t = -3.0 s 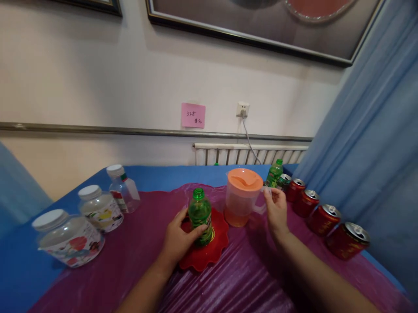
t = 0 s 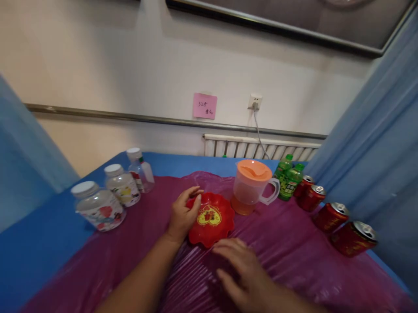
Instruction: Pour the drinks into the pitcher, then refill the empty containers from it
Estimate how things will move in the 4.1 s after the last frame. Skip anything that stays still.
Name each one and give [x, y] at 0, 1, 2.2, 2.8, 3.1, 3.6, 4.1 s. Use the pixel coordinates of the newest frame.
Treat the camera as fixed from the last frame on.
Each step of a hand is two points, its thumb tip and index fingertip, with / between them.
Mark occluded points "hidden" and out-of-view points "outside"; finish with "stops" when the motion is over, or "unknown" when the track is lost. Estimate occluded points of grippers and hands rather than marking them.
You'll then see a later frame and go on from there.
clear bottle with pink fruit label: [101, 209] [101, 209] [86, 214] [141, 207] [208, 245] [230, 245] [234, 259]
white bottle cap: [84, 188] [84, 188] [73, 197] [119, 189] [210, 218] [256, 235] [261, 252]
left hand: [197, 199]/[196, 191] [166, 176]/[162, 173] [107, 213]/[84, 215] [156, 218]/[133, 207] [215, 268]/[204, 230] [224, 264]/[230, 226] [231, 288]/[235, 242]
right hand: [232, 262]/[224, 245] outside/[152, 311] outside/[188, 302] [234, 298]/[221, 285] [238, 301]/[232, 259] [257, 257]/[257, 218] [254, 254]/[252, 245]

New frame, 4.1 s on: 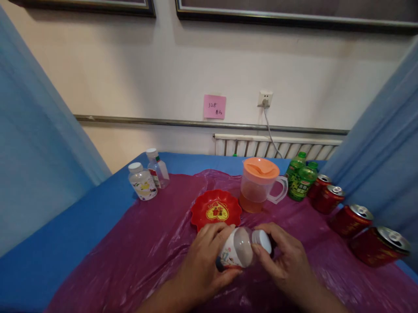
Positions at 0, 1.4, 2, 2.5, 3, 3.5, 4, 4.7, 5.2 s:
clear bottle with pink fruit label: [238, 247] hidden [243, 267] [247, 265] [239, 229] [231, 209] [224, 205] [220, 204] [201, 185]
white bottle cap: [263, 243] hidden [277, 258] [282, 257] [266, 218] [251, 208] [241, 206] [238, 204] [239, 197]
left hand: [235, 272]/[239, 231] [190, 191]/[184, 183] [161, 210]/[163, 203] [143, 217]/[138, 208] [239, 261]/[236, 209] [225, 218]/[231, 197] [216, 213]/[223, 194] [213, 212]/[219, 192] [202, 195]/[195, 178]

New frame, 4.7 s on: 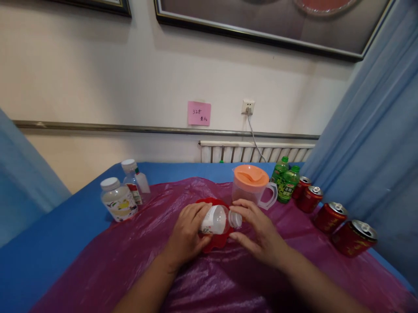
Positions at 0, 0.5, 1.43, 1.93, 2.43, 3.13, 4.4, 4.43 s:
clear bottle with pink fruit label: [215, 220] [193, 201] [154, 197] [183, 201] [199, 208] [204, 210] [208, 216] [209, 216]
white bottle cap: [236, 219] [236, 210] [189, 215] [173, 217] stops
pitcher with orange lid: [250, 187] [250, 187] [250, 187] [250, 187] [248, 191] [249, 189] [244, 197] [244, 197]
left hand: [208, 229]/[213, 207] [193, 212]/[184, 193] [166, 202]/[151, 196] [190, 210]/[180, 199] [204, 216]/[194, 201] [206, 219]/[200, 203] [211, 229]/[205, 209] [211, 229]/[205, 209]
right hand: [235, 230]/[230, 211] [232, 218]/[230, 203] [168, 221]/[170, 212] [235, 241]/[229, 245] [268, 192]/[268, 191] [275, 176]/[276, 189] [251, 167]/[271, 173] [251, 167]/[271, 173]

